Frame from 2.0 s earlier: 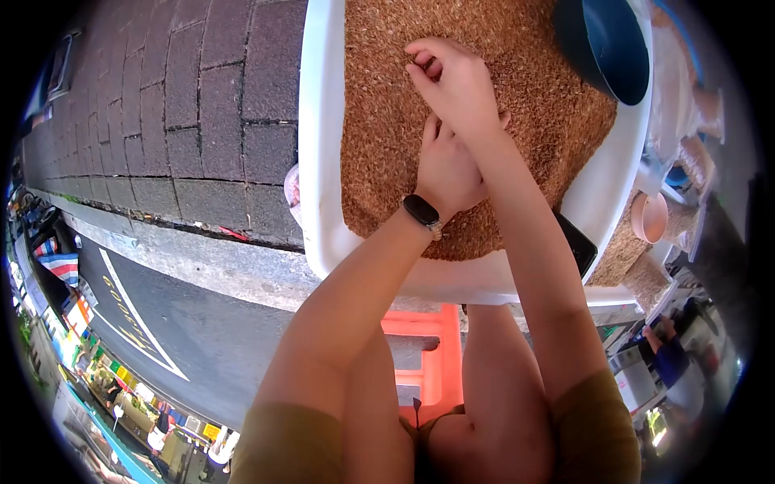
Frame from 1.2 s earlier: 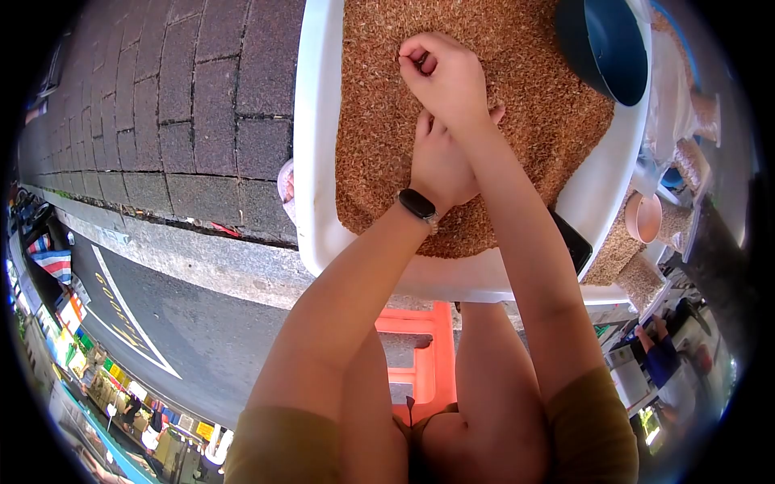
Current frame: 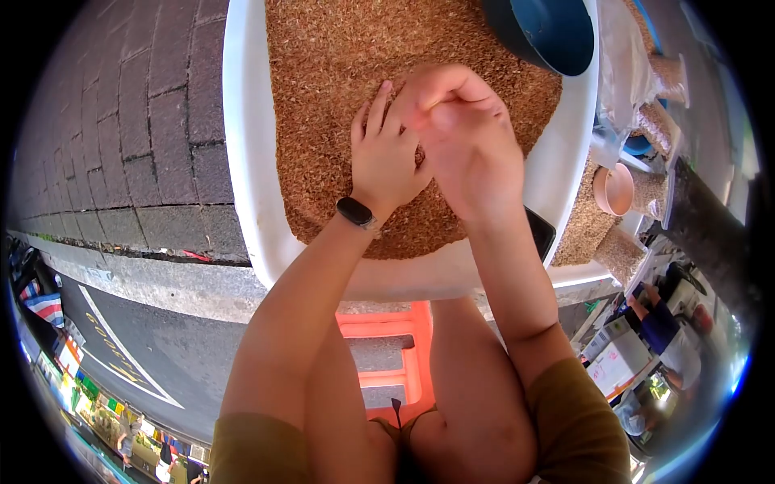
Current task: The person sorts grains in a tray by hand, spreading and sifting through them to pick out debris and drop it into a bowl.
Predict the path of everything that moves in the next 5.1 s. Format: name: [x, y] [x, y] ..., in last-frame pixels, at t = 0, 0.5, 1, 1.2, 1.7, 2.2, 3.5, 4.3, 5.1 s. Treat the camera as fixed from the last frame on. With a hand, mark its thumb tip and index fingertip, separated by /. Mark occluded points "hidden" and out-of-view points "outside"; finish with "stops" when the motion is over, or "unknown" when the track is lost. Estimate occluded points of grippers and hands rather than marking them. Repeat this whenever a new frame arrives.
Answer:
left hand: [428, 146]/[428, 105] [428, 143]/[437, 104] [428, 143]/[437, 104] [429, 143]/[436, 104] [430, 143]/[434, 105] [446, 154]/[438, 106] [500, 207]/[511, 171] [497, 207]/[510, 170] [455, 253]/[470, 233]
right hand: [453, 114]/[431, 100] [576, 70]/[570, 59] [264, 245]/[263, 236] [281, 230]/[281, 222] [278, 230]/[294, 232] [469, 130]/[456, 124] [416, 124]/[427, 82] [304, 195]/[296, 129] [388, 177]/[366, 180]

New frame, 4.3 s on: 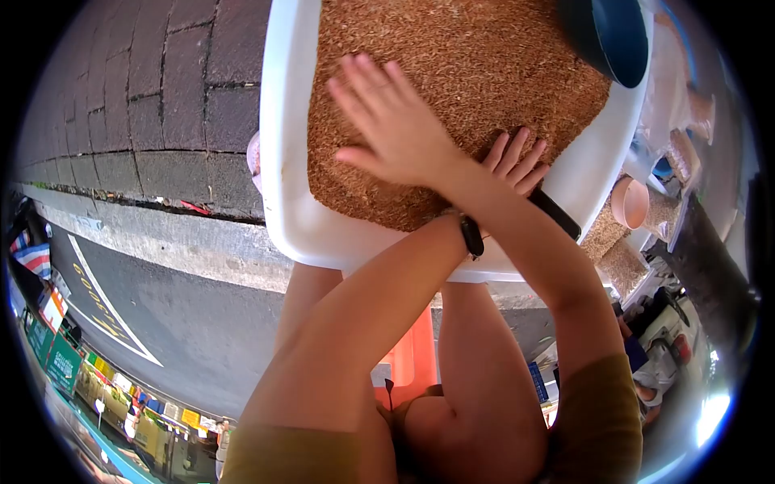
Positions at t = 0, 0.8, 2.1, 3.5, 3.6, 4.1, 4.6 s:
left hand: [527, 197]/[546, 163] [488, 236]/[504, 218] [411, 150]/[392, 95] [434, 75]/[418, 23] [444, 77]/[429, 25] [495, 90]/[499, 46] [528, 117]/[531, 77]
right hand: [337, 149]/[338, 77] [440, 143]/[413, 143] [487, 115]/[540, 90] [538, 185]/[534, 176] [529, 192]/[522, 187] [489, 192]/[493, 192] [570, 393]/[568, 335]

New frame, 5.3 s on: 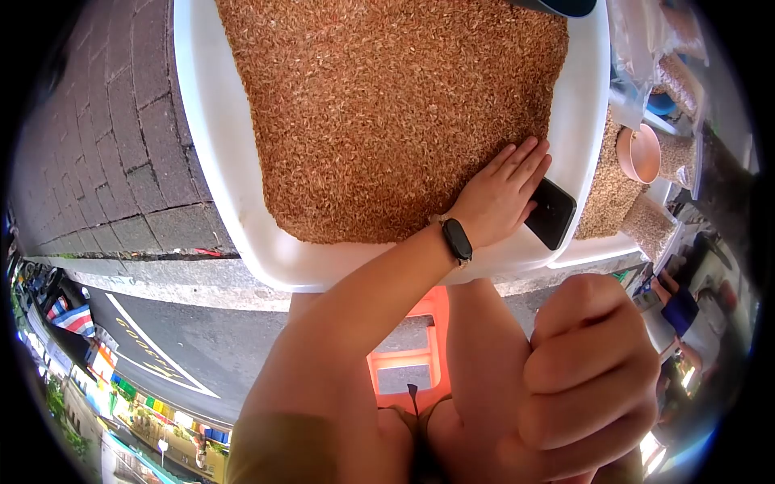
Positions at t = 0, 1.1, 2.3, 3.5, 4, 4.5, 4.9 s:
left hand: [534, 206]/[545, 156] [307, 140]/[315, 123] [309, 126]/[321, 110] [301, 121]/[314, 106] [361, 148]/[355, 108] [397, 165]/[381, 109] [415, 173]/[401, 114]
right hand: outside/[495, 444] [422, 108]/[423, 98] [433, 117]/[411, 112] [477, 115]/[518, 74] [471, 116]/[515, 74] unknown

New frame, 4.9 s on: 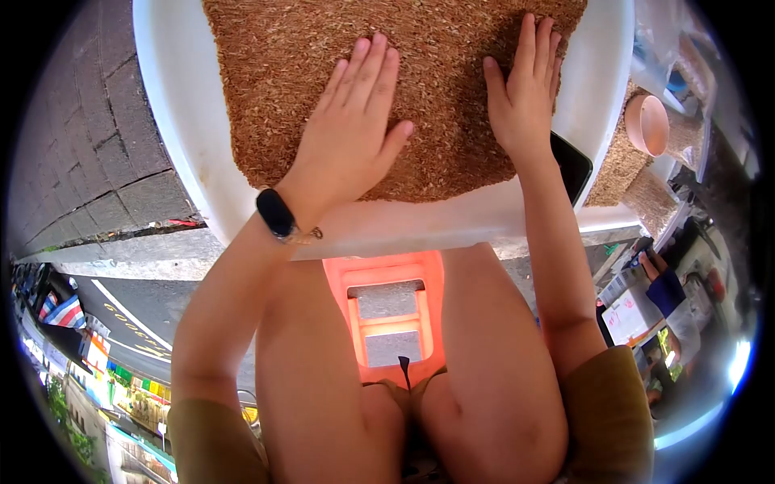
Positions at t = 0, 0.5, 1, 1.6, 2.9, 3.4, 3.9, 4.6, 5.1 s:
left hand: [410, 118]/[395, 49] [511, 171]/[510, 114] [527, 213]/[539, 160] [433, 174]/[443, 136] outside outside outside [508, 98]/[533, 50] unknown
right hand: [490, 57]/[532, 17] [516, 49]/[538, 15] [534, 44]/[562, 16] [396, 9]/outside [291, 263]/[263, 207] [307, 256]/[271, 198] [393, 171]/[384, 118] [449, 31]/outside unknown

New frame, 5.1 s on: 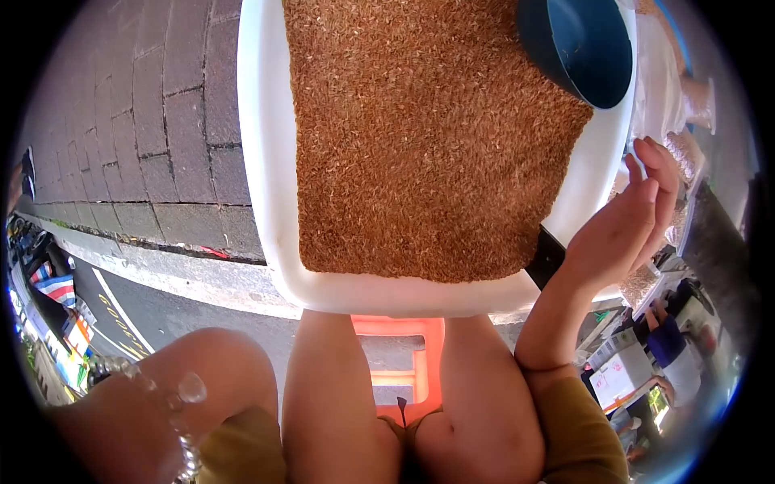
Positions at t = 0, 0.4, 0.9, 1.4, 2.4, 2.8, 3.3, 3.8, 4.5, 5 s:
right hand: [654, 183]/[640, 144] [645, 187]/[626, 145] [607, 162]/[570, 132] [492, 105]/[528, 74] [424, 173]/[433, 127] [429, 236]/[436, 193] [432, 272]/[435, 234] [500, 259]/[505, 235] [349, 131]/[345, 120] [327, 116]/[324, 111]

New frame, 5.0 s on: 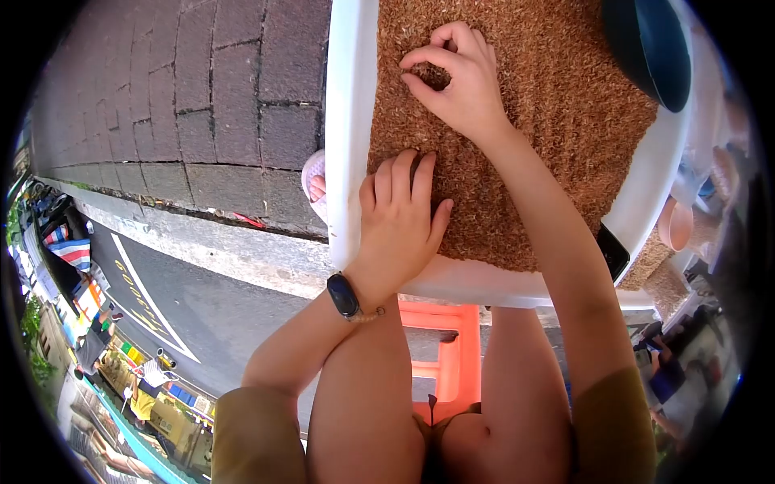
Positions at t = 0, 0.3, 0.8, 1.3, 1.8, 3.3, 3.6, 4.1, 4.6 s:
small piece of debris: [401, 74] [400, 74] [426, 99] [657, 66] hidden hidden hidden hidden hidden
right hand: [411, 76]/[411, 69] [410, 77]/[410, 72] [434, 100]/[438, 94] [658, 70]/[664, 71] [663, 140]/[671, 128] [566, 125]/[534, 93] [597, 144]/[574, 117] [568, 235]/[567, 208] [493, 211]/[485, 185]

